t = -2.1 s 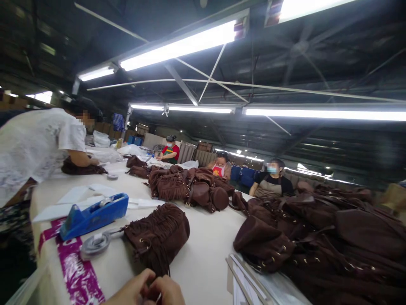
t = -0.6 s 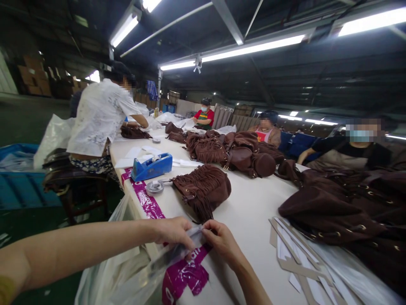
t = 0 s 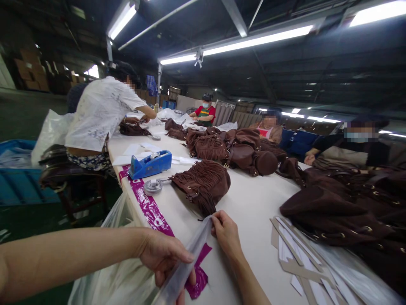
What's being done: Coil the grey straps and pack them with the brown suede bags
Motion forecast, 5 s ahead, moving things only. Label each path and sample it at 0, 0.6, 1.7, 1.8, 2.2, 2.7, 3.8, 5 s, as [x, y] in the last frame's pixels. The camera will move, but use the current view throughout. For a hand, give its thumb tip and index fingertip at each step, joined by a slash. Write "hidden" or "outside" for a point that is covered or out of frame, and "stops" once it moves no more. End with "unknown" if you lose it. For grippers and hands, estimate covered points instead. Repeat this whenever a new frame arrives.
grey plastic-sleeved strap: [187, 263] [196, 284] [276, 252] [281, 244] [287, 229] [260, 233] hidden [254, 248]
left hand: [198, 260]/[198, 292] [207, 268]/[210, 280] [245, 240]/[257, 222] [248, 234]/[256, 228] [271, 237]/[267, 244] [255, 241]/[267, 255] unknown
right hand: [214, 216]/[212, 222] [217, 215]/[214, 216] [285, 272]/[270, 265] [295, 267]/[279, 258] [304, 227]/[293, 216] [261, 236]/[250, 220] [283, 285]/[258, 261] [268, 242]/[260, 237]

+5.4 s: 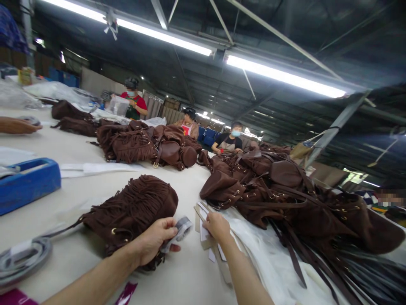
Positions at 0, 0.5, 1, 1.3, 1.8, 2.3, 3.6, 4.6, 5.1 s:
white paper strip with tan backing: hidden hidden hidden hidden [198, 221] [207, 237] [186, 231] [178, 228] [177, 226]
left hand: [184, 229]/[179, 232] [182, 225]/[177, 227] [182, 226]/[177, 227] [182, 225]/[177, 227] [181, 226]/[176, 227] [181, 226]/[174, 227] [183, 236]/[177, 237] [183, 234]/[177, 233] [181, 238]/[176, 236]
right hand: [208, 222]/[206, 222] [204, 220]/[208, 223] [206, 230]/[210, 226] [202, 228]/[203, 230] [198, 234]/[202, 234] [203, 231]/[209, 236] [185, 237]/[185, 243] [181, 249]/[187, 247] [187, 254]/[178, 255]

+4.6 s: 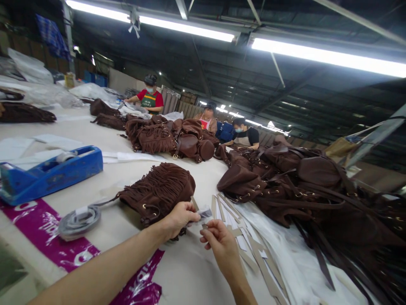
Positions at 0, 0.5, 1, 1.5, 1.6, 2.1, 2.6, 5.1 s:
grey plastic-sleeved strap: [203, 217] [203, 217] [199, 223] [198, 224] [197, 224] [198, 225] [198, 229] hidden
white paper strip with tan backing: [198, 211] [198, 210] [201, 217] [203, 219] [203, 220] [203, 229] [199, 234] hidden
left hand: [203, 217]/[197, 215] [201, 220]/[196, 218] [202, 226]/[199, 226] [202, 232]/[198, 228] [202, 232]/[199, 229] [200, 232]/[201, 233] [197, 231]/[200, 230] unknown
right hand: [201, 229]/[207, 229] [207, 234]/[199, 233] [202, 224]/[202, 228] [202, 226]/[204, 228] [203, 225]/[205, 222] [205, 227]/[199, 230] [205, 236]/[195, 228] unknown

